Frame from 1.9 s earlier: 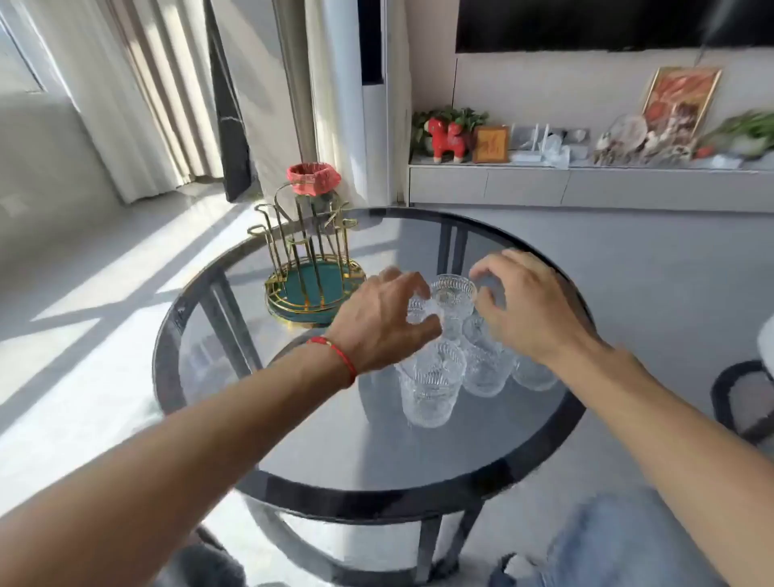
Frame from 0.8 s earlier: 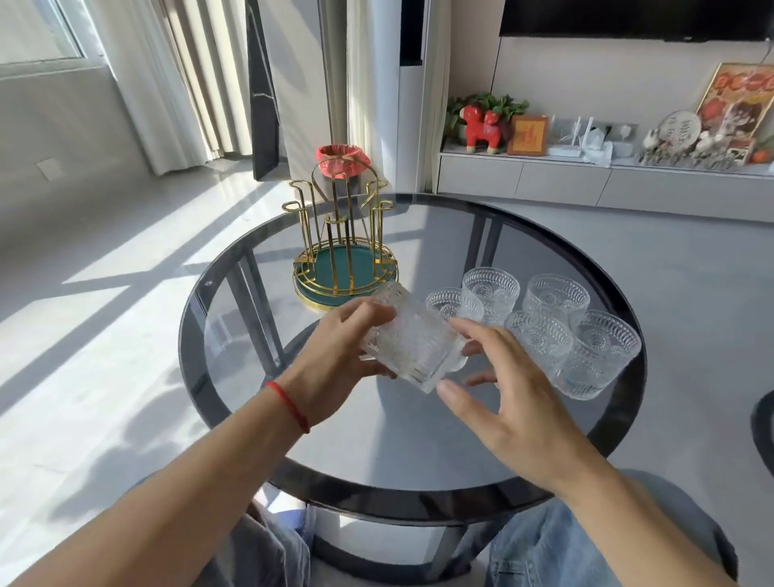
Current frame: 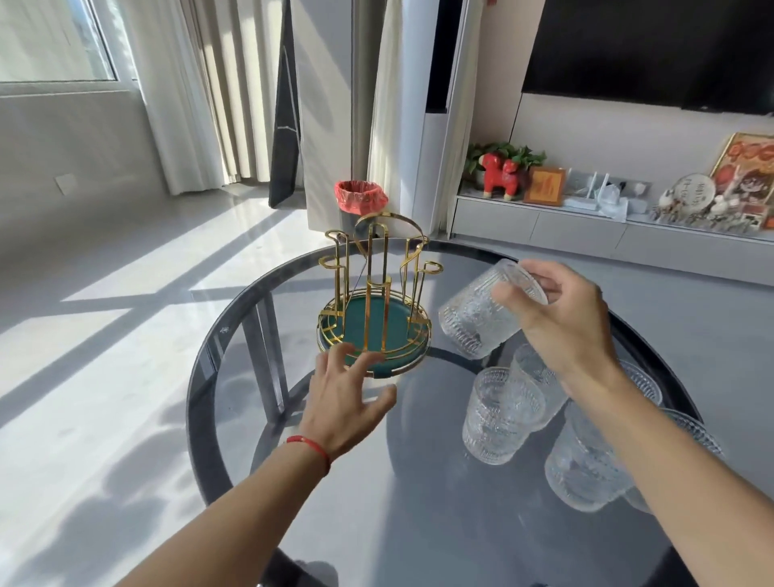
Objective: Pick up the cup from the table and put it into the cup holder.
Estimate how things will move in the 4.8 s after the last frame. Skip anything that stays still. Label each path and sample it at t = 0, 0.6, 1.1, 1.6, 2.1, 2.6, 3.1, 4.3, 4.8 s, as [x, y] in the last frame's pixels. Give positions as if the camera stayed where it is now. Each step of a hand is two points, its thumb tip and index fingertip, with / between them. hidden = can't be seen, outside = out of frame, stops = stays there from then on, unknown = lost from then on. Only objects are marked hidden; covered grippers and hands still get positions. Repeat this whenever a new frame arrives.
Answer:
ribbed clear glass cup: [490, 309] [407, 184] [376, 248] stops
ribbed clear glass cup: [501, 415] [501, 415] [501, 415] [501, 415] [501, 415] [493, 410] [437, 379] [477, 228] [435, 228]
left hand: [396, 381]/[385, 358] [394, 394]/[384, 348] [395, 394]/[384, 347] [394, 393]/[383, 348] [478, 411]/[462, 370] [527, 429]/[493, 364] [423, 356]/[418, 358] [412, 393]/[399, 351] [409, 393]/[399, 349]
right hand: [497, 283]/[512, 260] [403, 166]/[433, 163] [368, 237]/[376, 224] [370, 224]/[371, 223] [504, 281]/[488, 281] [515, 373]/[498, 350] [466, 372]/[465, 348] [479, 211]/[504, 183] [434, 213]/[441, 182]

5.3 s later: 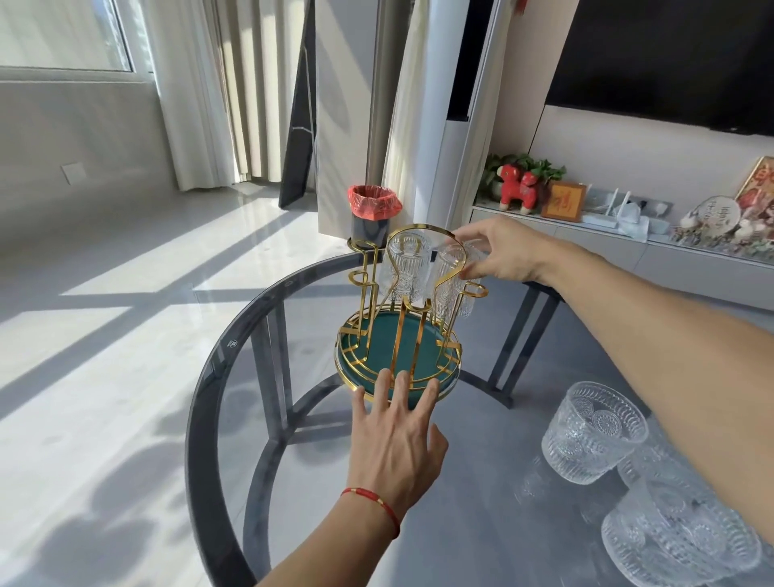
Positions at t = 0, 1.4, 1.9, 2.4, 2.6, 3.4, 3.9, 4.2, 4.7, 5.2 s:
ribbed clear glass cup: [675, 533] [675, 533] [657, 530] [540, 435] [541, 423] [383, 187] [364, 226] [364, 257] [361, 275] [360, 265]
left hand: [435, 430]/[428, 383] outside/[647, 476] [741, 583]/[652, 456] [535, 424]/[520, 399] [460, 386]/[461, 373] [429, 438]/[412, 376] [428, 439]/[411, 374] [429, 438]/[411, 373] [430, 439]/[411, 374] [486, 480]/[500, 412]
right hand: [454, 278]/[443, 243] outside outside [591, 470]/[591, 426] [570, 447]/[584, 397] [374, 145]/[407, 129] [347, 193]/[379, 174] [341, 240]/[364, 213] [357, 257]/[357, 233] [509, 421]/[489, 381]

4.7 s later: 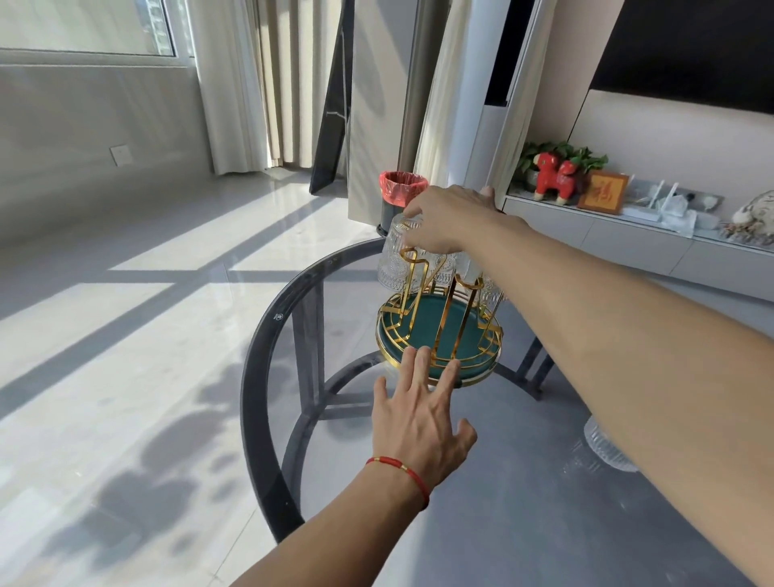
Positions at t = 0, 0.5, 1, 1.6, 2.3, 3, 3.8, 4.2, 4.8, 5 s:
ribbed clear glass cup: [406, 254] [409, 238] stops
ribbed clear glass cup: outside outside outside outside [574, 379] [430, 242] [405, 288] stops
ribbed clear glass cup: [610, 444] [610, 444] [610, 444] [610, 444] [610, 444] [610, 444] [610, 444] [610, 444] [636, 419] [627, 420]
left hand: [472, 415]/[455, 353] [534, 455]/[549, 391] [620, 548]/[644, 449] outside/[706, 471] [542, 359]/[540, 332] [475, 422]/[475, 374] [474, 423]/[470, 373] [512, 422]/[514, 385] [682, 451]/[628, 362] [680, 444]/[623, 370]
right hand: [406, 235]/[405, 212] [562, 398]/[542, 358] outside outside [643, 383]/[618, 342] [425, 207]/[451, 182] [409, 260]/[427, 242] [593, 368]/[569, 362] [699, 511]/[668, 524] [698, 511]/[662, 523]

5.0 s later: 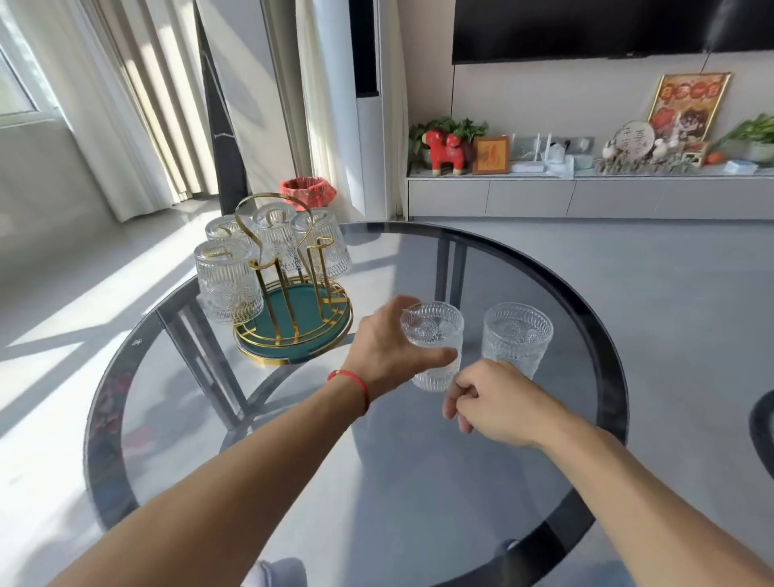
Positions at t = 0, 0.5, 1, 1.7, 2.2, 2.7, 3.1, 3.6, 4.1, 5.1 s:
ribbed clear glass cup: [432, 345] [351, 351] [354, 271] [304, 264] [303, 269] stops
ribbed clear glass cup: [514, 340] [514, 340] [514, 340] [514, 340] [514, 340] [504, 346] [463, 338] [328, 338] [264, 262] [270, 295]
left hand: [456, 351]/[420, 304] [351, 363]/[332, 329] [331, 379]/[334, 336] [330, 391]/[328, 350] [332, 390]/[320, 343] [356, 374]/[338, 311] [401, 394]/[386, 329] [340, 344]/[324, 322] [301, 398]/[301, 352] [292, 391]/[291, 371]
right hand: [476, 400]/[451, 419] [377, 342]/[360, 359] [365, 261]/[387, 246] [293, 259]/[328, 211] [312, 281]/[336, 222] [477, 329]/[526, 279] [432, 333]/[474, 297] [350, 330]/[350, 325] [257, 244]/[280, 214] [227, 273]/[258, 252]

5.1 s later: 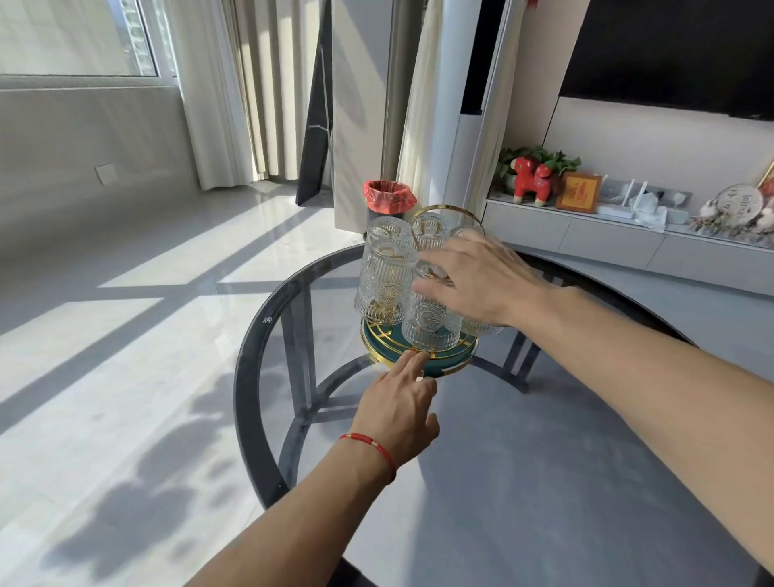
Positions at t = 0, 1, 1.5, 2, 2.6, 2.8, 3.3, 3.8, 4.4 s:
right hand: [414, 280]/[427, 262] [446, 315]/[435, 268] [461, 322]/[435, 277] [463, 312]/[437, 277] [482, 298]/[461, 271] [509, 297]/[493, 258] [522, 312]/[505, 259] [516, 308]/[497, 255] [525, 312]/[503, 262]

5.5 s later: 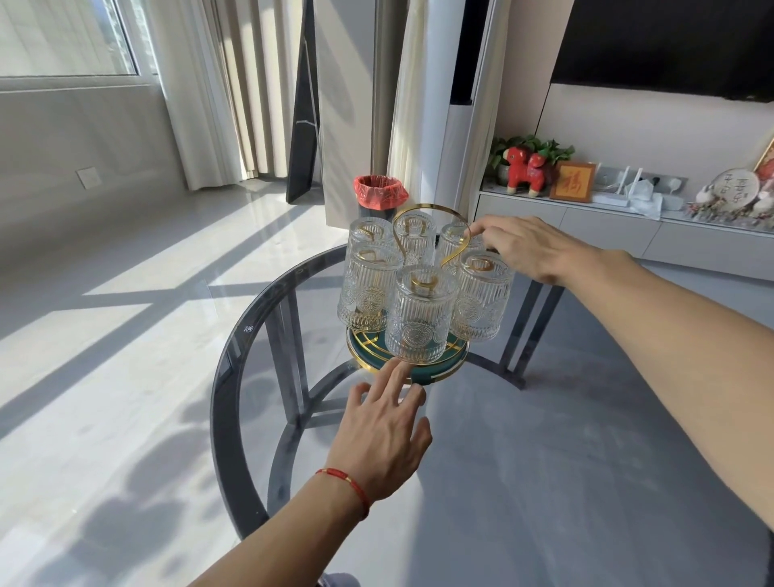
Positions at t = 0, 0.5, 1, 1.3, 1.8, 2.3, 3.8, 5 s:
right hand: [485, 230]/[470, 238] [484, 230]/[471, 230] [485, 237]/[464, 224] [485, 236]/[464, 224] [415, 185]/[405, 202] [402, 170]/[400, 213] [367, 189]/[369, 233] [346, 190]/[356, 225]

